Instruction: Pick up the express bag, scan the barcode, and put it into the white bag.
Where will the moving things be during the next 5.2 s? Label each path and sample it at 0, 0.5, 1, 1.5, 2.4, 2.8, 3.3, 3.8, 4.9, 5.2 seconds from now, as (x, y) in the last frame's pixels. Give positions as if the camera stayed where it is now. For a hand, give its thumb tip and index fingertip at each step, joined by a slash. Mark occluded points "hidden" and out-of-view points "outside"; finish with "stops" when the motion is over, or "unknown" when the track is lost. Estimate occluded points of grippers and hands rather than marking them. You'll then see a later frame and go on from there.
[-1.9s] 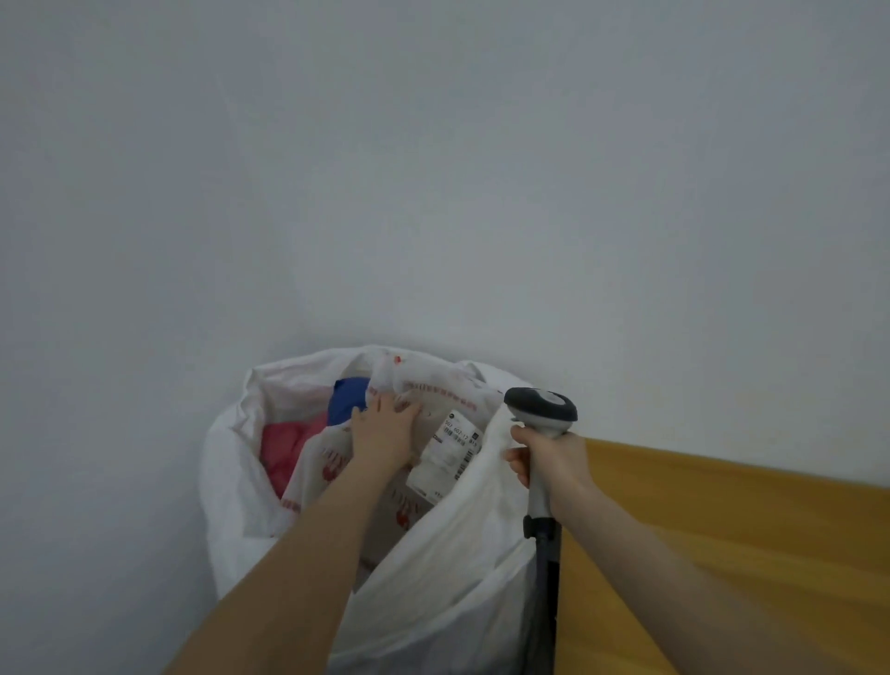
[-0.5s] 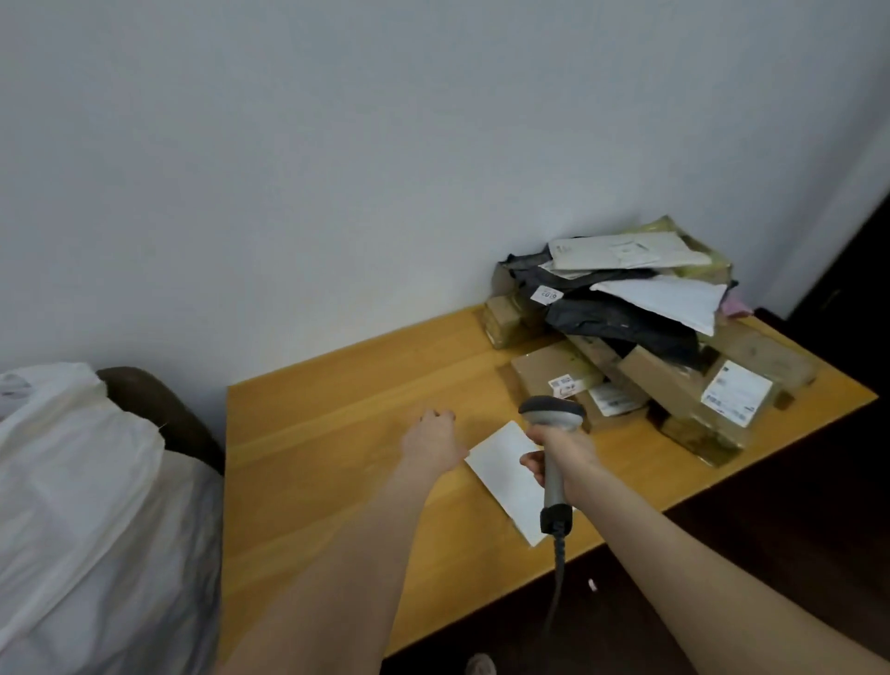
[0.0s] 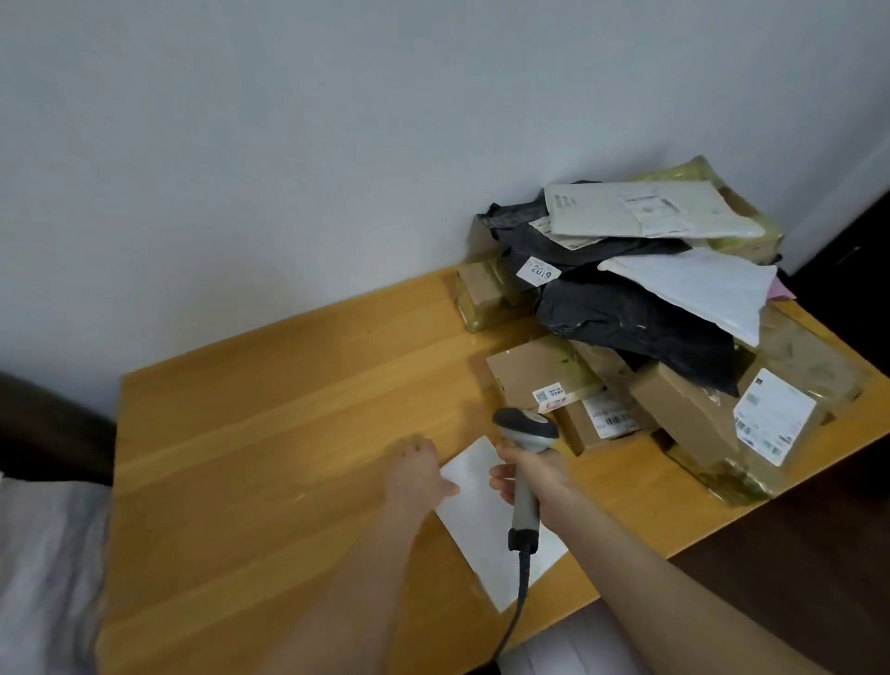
gray handheld barcode scanner: (527, 459) (501, 384) (509, 312) (529, 307) (529, 398) (524, 396) (304, 388) outside (167, 527) (521, 525)
small white envelope: (498, 523) (422, 388) (439, 304) (423, 290) (398, 299) (393, 298) (180, 341) outside outside hidden
left hand: (454, 485)/(424, 448) (384, 380)/(382, 376) (371, 358)/(383, 340) (385, 327)/(380, 325) (369, 347)/(366, 343) (367, 347)/(360, 343) (139, 417)/(151, 413) outside (70, 444)/(74, 399) (390, 431)/(370, 378)
right hand: (494, 452)/(499, 461) (466, 378)/(471, 390) (471, 342)/(485, 334) (490, 328)/(506, 323) (484, 411)/(497, 433) (481, 414)/(493, 434) (252, 412)/(261, 419) outside (116, 514)/(120, 545) (474, 507)/(477, 527)

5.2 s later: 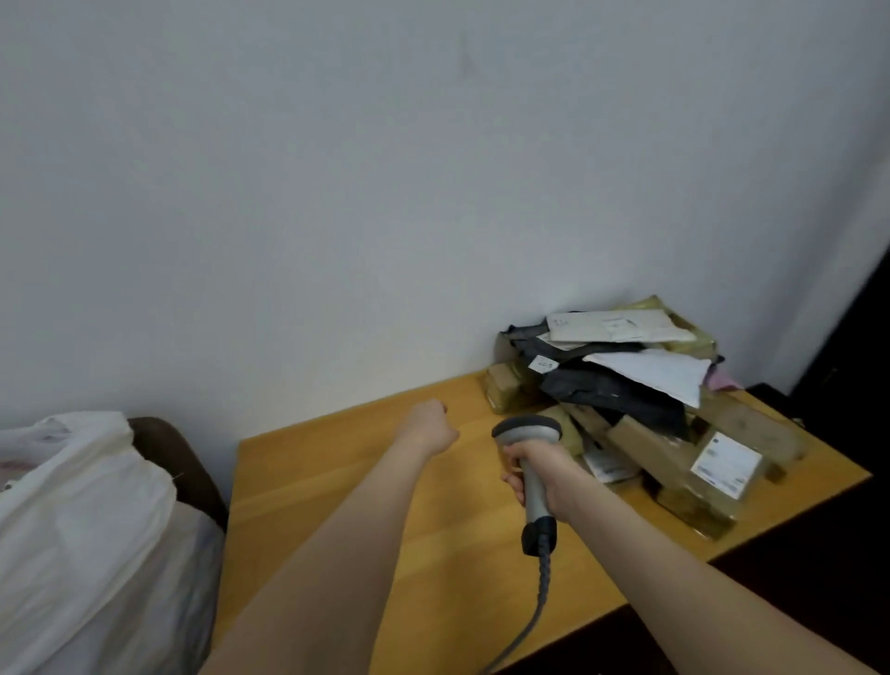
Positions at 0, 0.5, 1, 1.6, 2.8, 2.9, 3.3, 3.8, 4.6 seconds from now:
gray handheld barcode scanner: (531, 466) (658, 428) (725, 364) (719, 339) (669, 339) (665, 337) (596, 321) (495, 355) (473, 414)
large beige padded mailer: (616, 327) (616, 327) (616, 327) (621, 321) (623, 324) (623, 319) (551, 293) (429, 347) (424, 452)
left hand: (454, 429)/(440, 404) (567, 406)/(561, 384) (639, 367)/(626, 350) (640, 337)/(637, 328) (580, 337)/(564, 343) (579, 326)/(566, 333) (503, 302)/(502, 302) (365, 354)/(364, 348) (381, 462)/(376, 461)
right hand: (504, 457)/(507, 468) (628, 417)/(630, 426) (701, 350)/(704, 357) (698, 330)/(701, 333) (649, 330)/(650, 336) (645, 329)/(646, 334) (578, 315)/(581, 320) (473, 349)/(482, 356) (450, 414)/(453, 419)

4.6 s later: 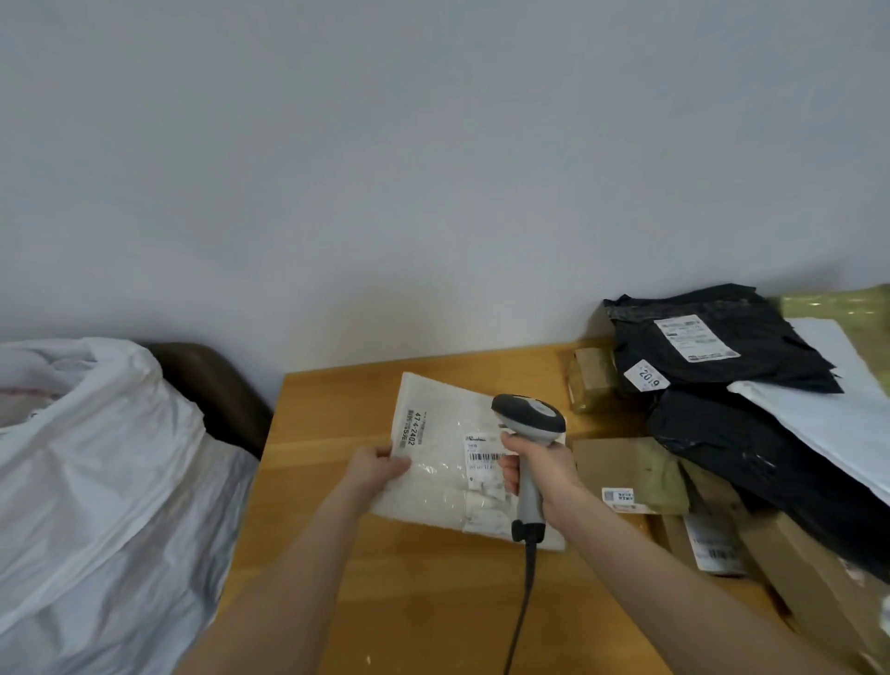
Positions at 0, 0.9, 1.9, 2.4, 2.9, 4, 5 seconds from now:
gray handheld barcode scanner: (530, 450) (489, 454) (490, 488) (474, 487) (471, 478) (524, 394) (462, 476)
large beige padded mailer: (463, 459) (439, 466) (439, 430) (389, 348) (396, 335) (415, 329) (396, 310)
left hand: (406, 466)/(403, 459) (412, 526)/(407, 544) (402, 470)/(401, 463) (361, 394)/(361, 384) (361, 390)/(364, 378) (358, 380)/(352, 368) (353, 373)/(350, 364)
right hand: (498, 442)/(501, 449) (460, 449)/(463, 457) (461, 485)/(464, 493) (439, 488)/(440, 495) (435, 486)/(443, 497) (490, 412)/(503, 393) (428, 490)/(433, 501)

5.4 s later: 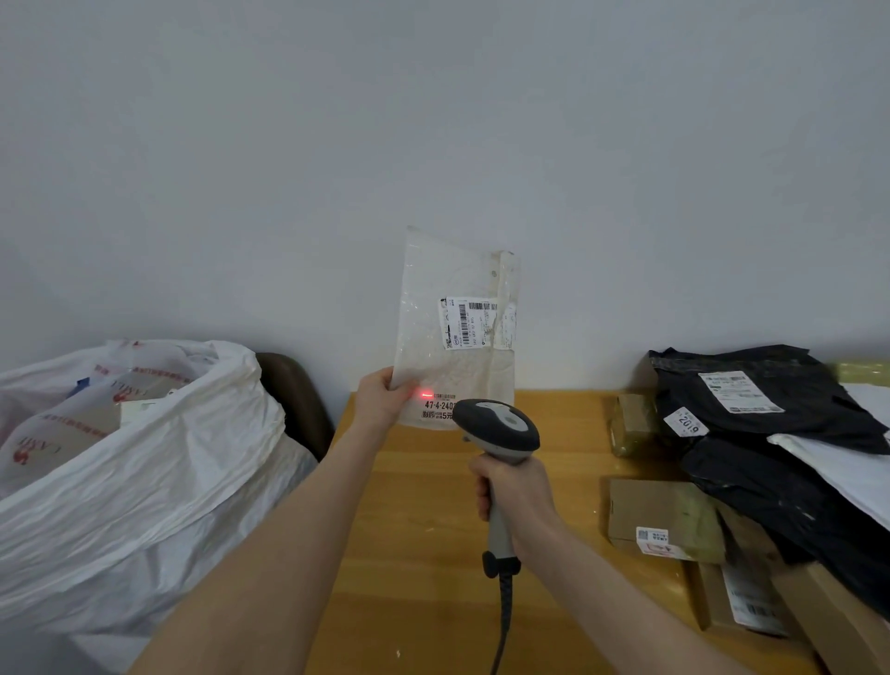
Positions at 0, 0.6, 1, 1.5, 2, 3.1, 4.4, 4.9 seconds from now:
gray handheld barcode scanner: (499, 465) (295, 366) (161, 373) (186, 385) (246, 428) outside outside (842, 489)
large beige padded mailer: (458, 331) (227, 300) (39, 312) (108, 403) (128, 377) stops
white bubble mailer marked 010: (839, 469) (839, 469) (839, 469) (839, 469) (839, 469) (839, 469) (750, 400) (645, 428)
left hand: (415, 383)/(414, 378) (195, 366)/(200, 358) outside (55, 455)/(51, 433) (216, 371)/(231, 346) (786, 545)/(790, 500) (790, 379)/(805, 379) (637, 419)/(632, 416)
right hand: (468, 475)/(476, 482) (269, 372)/(268, 377) (135, 379)/(136, 382) (169, 388)/(165, 391) (233, 408)/(226, 422) outside outside (794, 477)/(800, 485)

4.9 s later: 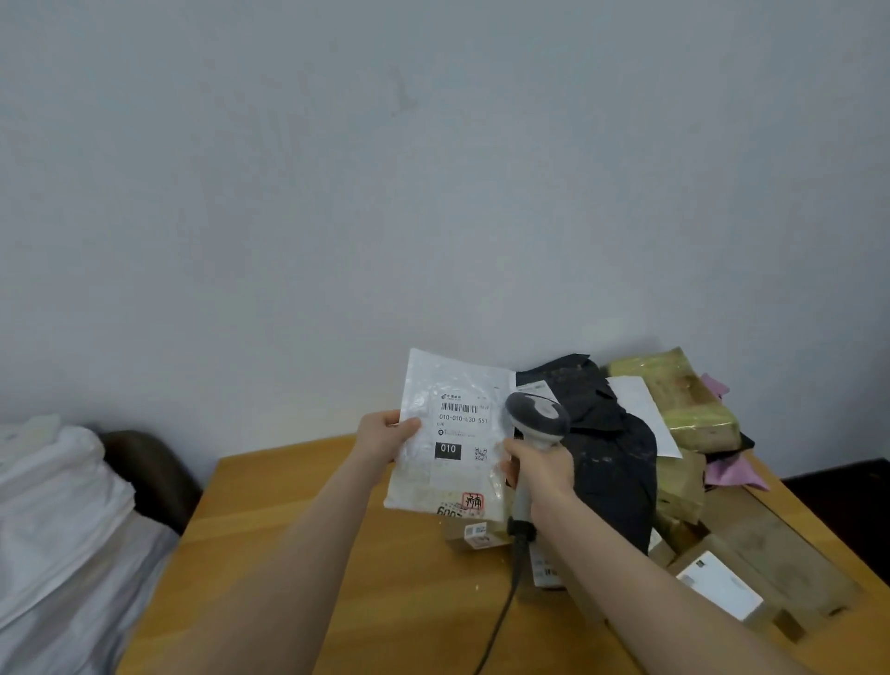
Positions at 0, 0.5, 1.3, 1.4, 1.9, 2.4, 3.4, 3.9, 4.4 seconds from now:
gray handheld barcode scanner: (533, 448) (485, 494) (446, 491) (434, 488) (343, 466) (60, 457) (52, 501) (353, 561) (622, 542)
white bubble mailer marked 010: (451, 436) (426, 447) (397, 449) (390, 448) (299, 455) (4, 463) outside stops
black plastic mailer: (605, 480) (605, 480) (605, 480) (605, 480) (605, 480) (605, 480) (605, 480) (605, 480) (570, 464)
left hand: (416, 426)/(416, 425) (396, 447)/(395, 444) (365, 448)/(366, 445) (358, 448)/(359, 444) (264, 461)/(266, 461) outside outside (309, 484)/(315, 453) (512, 509)/(525, 465)
right hand: (505, 446)/(509, 452) (458, 503)/(459, 510) (421, 500)/(422, 505) (411, 499)/(411, 503) (311, 476)/(314, 475) (25, 478)/(18, 484) (29, 484)/(25, 501) (334, 535)/(329, 558) (589, 509)/(595, 524)

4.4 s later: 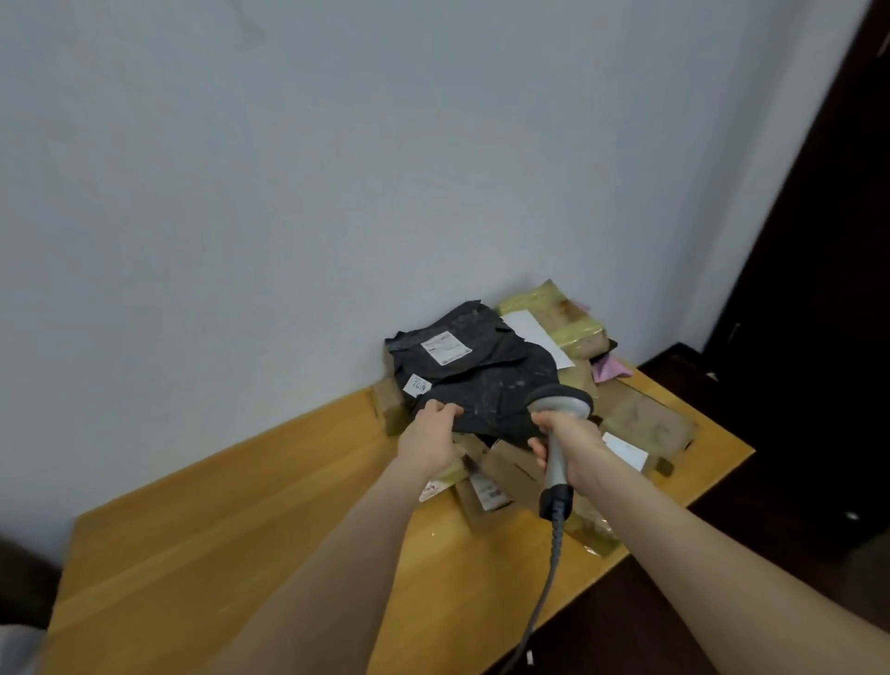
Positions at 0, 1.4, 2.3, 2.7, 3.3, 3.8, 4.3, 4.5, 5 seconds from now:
gray handheld barcode scanner: (559, 437) (512, 320) (327, 389) (258, 492) (247, 524) (254, 522) (248, 524) (250, 528) (117, 509)
black plastic mailer: (494, 394) (413, 403) (290, 478) (239, 484) (239, 493) (242, 492) (228, 495) (223, 501) (78, 522)
left hand: (458, 446)/(459, 404) (427, 315)/(442, 324) (232, 457)/(236, 451) (179, 487)/(179, 487) (184, 501)/(185, 503) (189, 499)/(189, 499) (176, 504)/(176, 504) (169, 509)/(172, 509) outside
right hand: (529, 420)/(535, 431) (479, 313)/(487, 318) (296, 391)/(306, 392) (220, 493)/(225, 509) (210, 542)/(213, 552) (217, 540)/(218, 551) (211, 545)/(214, 556) (214, 550)/(216, 559) (60, 529)/(67, 530)

